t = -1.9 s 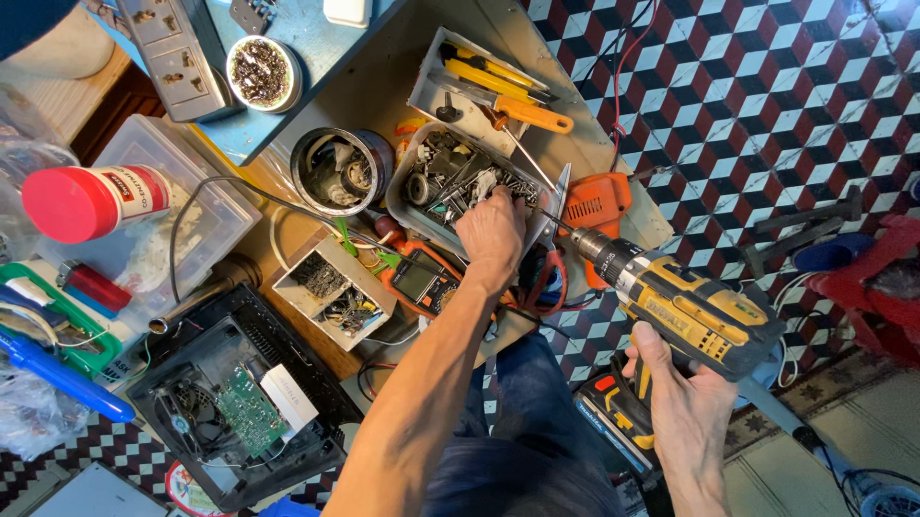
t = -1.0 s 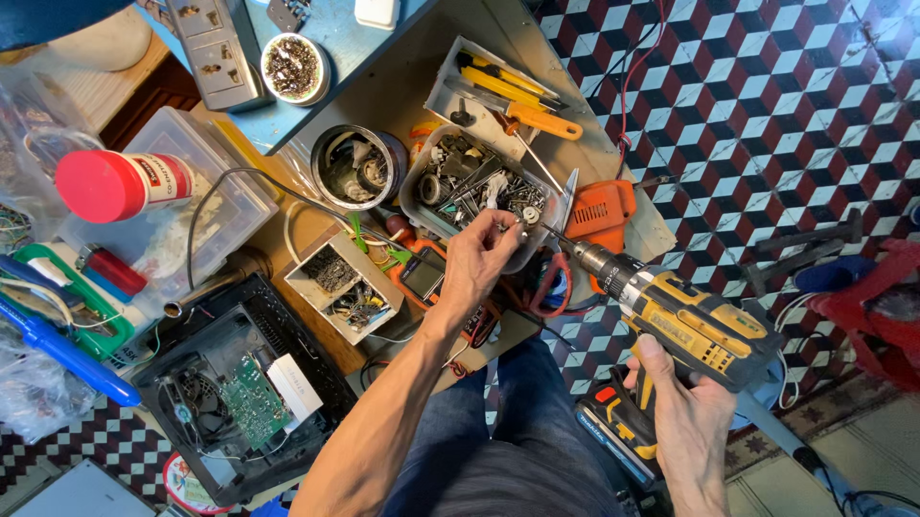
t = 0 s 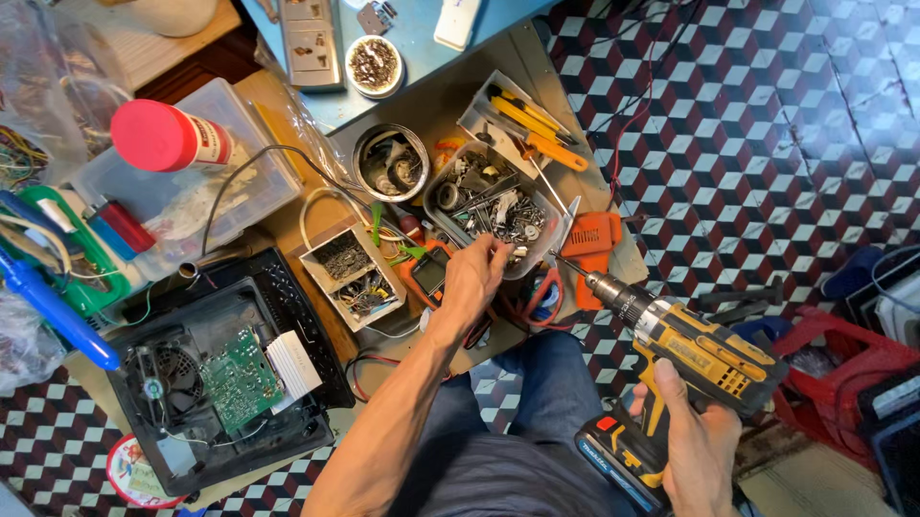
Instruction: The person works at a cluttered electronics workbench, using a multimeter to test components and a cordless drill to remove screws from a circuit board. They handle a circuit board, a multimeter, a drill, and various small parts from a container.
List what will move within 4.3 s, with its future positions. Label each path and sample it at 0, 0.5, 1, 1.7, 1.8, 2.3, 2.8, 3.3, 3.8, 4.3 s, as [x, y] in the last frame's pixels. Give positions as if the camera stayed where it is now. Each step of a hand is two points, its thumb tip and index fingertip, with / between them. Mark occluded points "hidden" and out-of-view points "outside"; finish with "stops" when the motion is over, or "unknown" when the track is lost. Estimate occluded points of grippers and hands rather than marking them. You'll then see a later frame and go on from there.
yellow and black cordless drill: [693, 359] [738, 290] [745, 278] [734, 273] [731, 272] [722, 268] [717, 255] [717, 249] [707, 250] [702, 241]
left hand: [505, 249]/[498, 254] [521, 240]/[521, 235] [510, 229]/[497, 228] [506, 235]/[500, 235] [504, 240]/[499, 237] [501, 229]/[490, 219] [469, 228]/[470, 221] [497, 230]/[482, 213] [473, 223]/[467, 189] [465, 229]/[453, 212]
right hand: [661, 363]/[663, 360] [711, 315]/[709, 311] [721, 307]/[719, 305] [707, 302]/[707, 301] [706, 301]/[704, 298] [697, 297]/[699, 293] [691, 280]/[692, 269] [689, 275]/[692, 260] [678, 275]/[682, 264] [673, 269]/[677, 261]

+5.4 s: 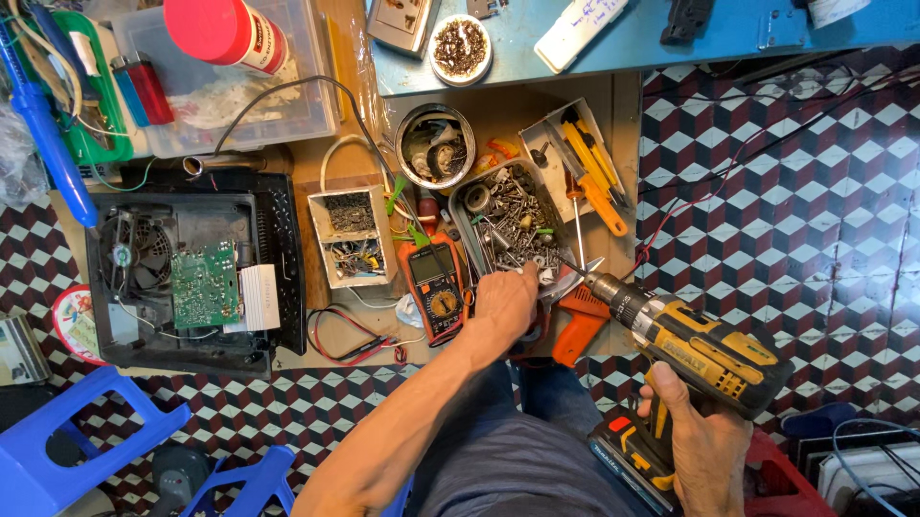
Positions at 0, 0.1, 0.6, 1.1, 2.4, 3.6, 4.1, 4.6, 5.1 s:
yellow and black cordless drill: [696, 355] [696, 356] [688, 348] [680, 340] [665, 331] [673, 331] [676, 332] [674, 330] [667, 331]
left hand: [526, 287]/[527, 269] [532, 279]/[527, 254] [521, 275]/[521, 249] [529, 271]/[522, 229] [499, 234]/[505, 228] [491, 232]/[522, 200] [516, 266]/[525, 252] [511, 271]/[519, 261] [520, 281]/[536, 259]
right hand: [658, 365]/[667, 356] [659, 368]/[669, 360] [649, 362]/[655, 352] [645, 354]/[648, 347] [634, 348]/[637, 343] [640, 350]/[642, 347] [644, 350]/[648, 343] [640, 348]/[645, 339] [636, 349]/[639, 344]

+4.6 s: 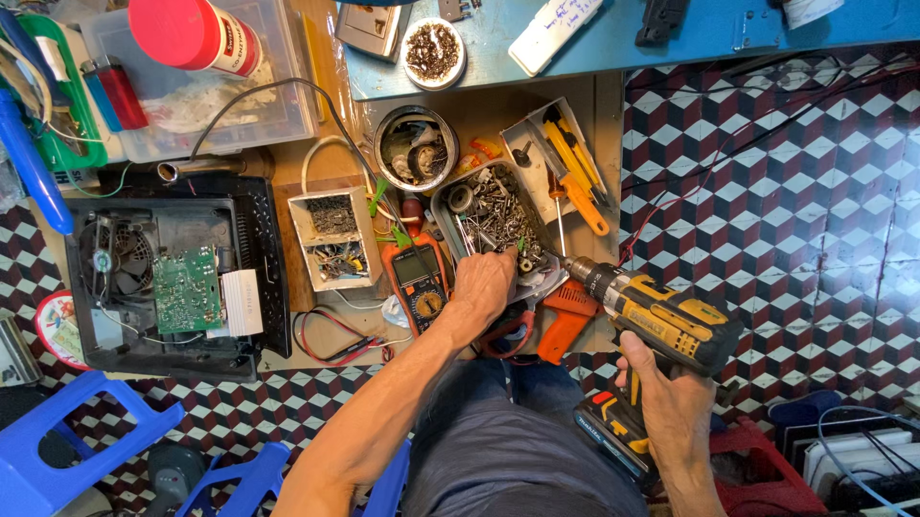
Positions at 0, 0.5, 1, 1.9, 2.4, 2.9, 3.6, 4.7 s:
yellow and black cordless drill: [661, 323] [655, 325] [659, 324] [653, 321] [649, 322] [648, 320] [639, 316] [636, 310]
left hand: [500, 268]/[508, 258] [508, 278]/[524, 255] [506, 269]/[525, 241] [511, 273]/[529, 242] [501, 223]/[482, 183] [497, 241]/[500, 224] [498, 247]/[501, 241] [494, 265]/[503, 236]
right hand: [628, 343]/[633, 333] [624, 344]/[628, 338] [624, 344]/[630, 340] [621, 339]/[627, 334] [617, 342]/[623, 335] [616, 339]/[623, 332] [606, 336]/[615, 330] [602, 328]/[610, 322]

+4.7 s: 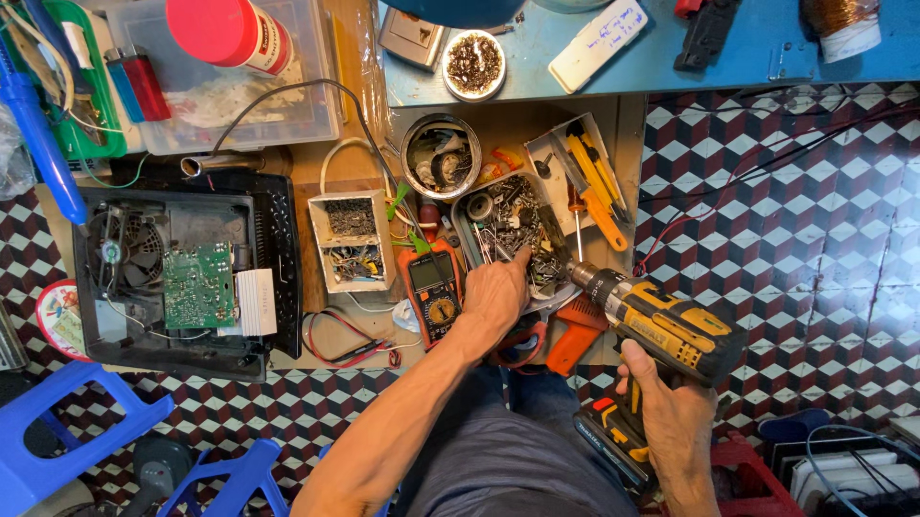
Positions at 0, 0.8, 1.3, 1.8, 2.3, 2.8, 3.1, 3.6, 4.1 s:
left hand: [514, 273]/[524, 245] [507, 252]/[518, 208] [513, 267]/[523, 236] [518, 218]/[514, 205] [521, 216]/[520, 201] [526, 216]/[516, 199] [527, 209]/[519, 208] [531, 228]/[523, 222] [518, 232]/[517, 206]
right hand: [629, 346]/[634, 340] [630, 344]/[636, 337] [629, 344]/[634, 337] [632, 344]/[636, 339] [640, 352]/[640, 351] [637, 359]/[641, 358] [637, 358]/[637, 358] [646, 356]/[646, 350] [647, 357]/[649, 349]

